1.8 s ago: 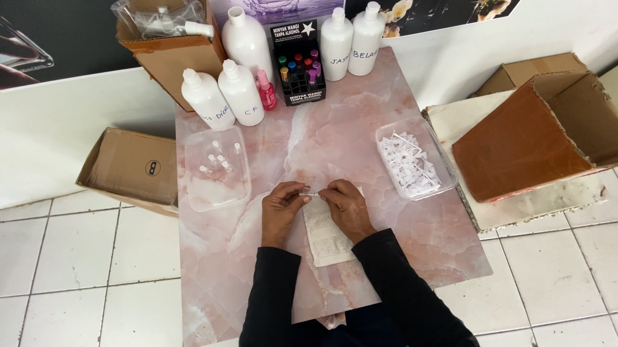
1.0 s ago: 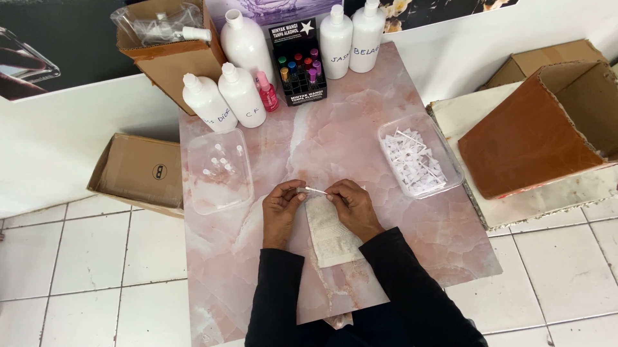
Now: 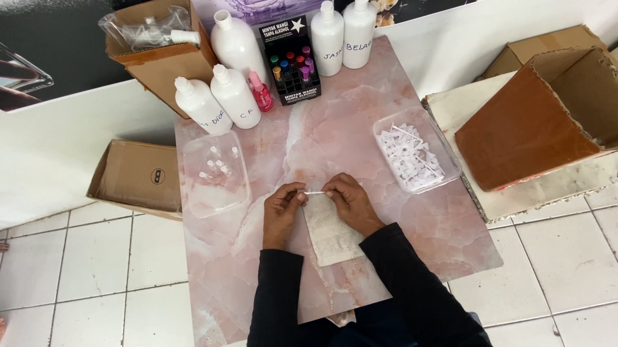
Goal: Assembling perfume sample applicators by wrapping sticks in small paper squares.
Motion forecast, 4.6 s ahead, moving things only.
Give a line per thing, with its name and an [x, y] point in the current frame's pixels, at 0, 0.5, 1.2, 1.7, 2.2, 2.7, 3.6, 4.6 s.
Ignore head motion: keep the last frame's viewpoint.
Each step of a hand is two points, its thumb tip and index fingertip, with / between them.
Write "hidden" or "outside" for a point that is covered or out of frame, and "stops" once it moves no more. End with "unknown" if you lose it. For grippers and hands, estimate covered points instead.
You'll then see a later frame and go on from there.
left hand: [303, 194]/[304, 185] [299, 189]/[302, 184] [311, 197]/[311, 184] [294, 185]/[303, 185] [308, 191]/[310, 186] [308, 196]/[309, 188] [307, 194]/[309, 188] [317, 204]/[304, 177]

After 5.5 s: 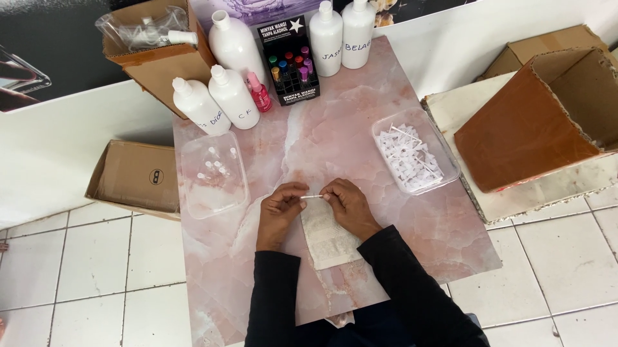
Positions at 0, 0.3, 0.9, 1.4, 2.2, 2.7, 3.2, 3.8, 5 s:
left hand: [308, 202]/[304, 192] [289, 186]/[303, 184] [313, 208]/[302, 178] [308, 199]/[304, 188] [302, 187]/[309, 201] [308, 196]/[307, 192] [313, 210]/[302, 177] [316, 207]/[310, 195] [319, 200]/[318, 185]

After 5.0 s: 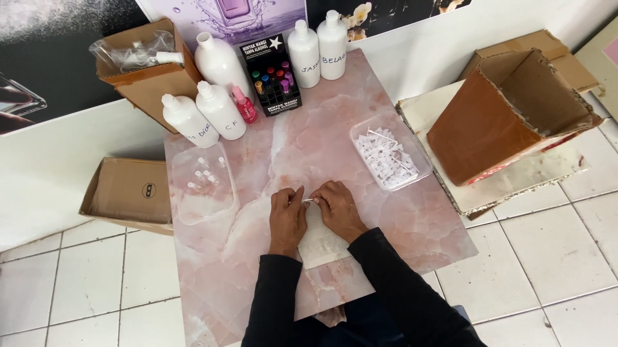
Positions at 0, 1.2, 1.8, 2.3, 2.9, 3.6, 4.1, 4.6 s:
thin white applicator stick: [309, 200] [350, 209] [347, 203] [350, 201] [351, 204] [354, 208] hidden hidden
tiny translucent plastic cap: hidden hidden hidden hidden hidden [366, 154] [310, 179] [309, 214]
left hand: [305, 202]/[303, 188] [311, 206]/[302, 200] [322, 215]/[311, 203] [312, 198]/[300, 189] [378, 165]/[380, 159] [367, 156]/[372, 144] [310, 179]/[316, 182] [292, 203]/[297, 199]
right hand: [315, 196]/[312, 200] [349, 216]/[351, 207] [333, 221]/[337, 213] [349, 212]/[348, 209] [381, 161]/[379, 155] [370, 150]/[368, 144] [305, 179]/[311, 176] [316, 184]/[324, 167]

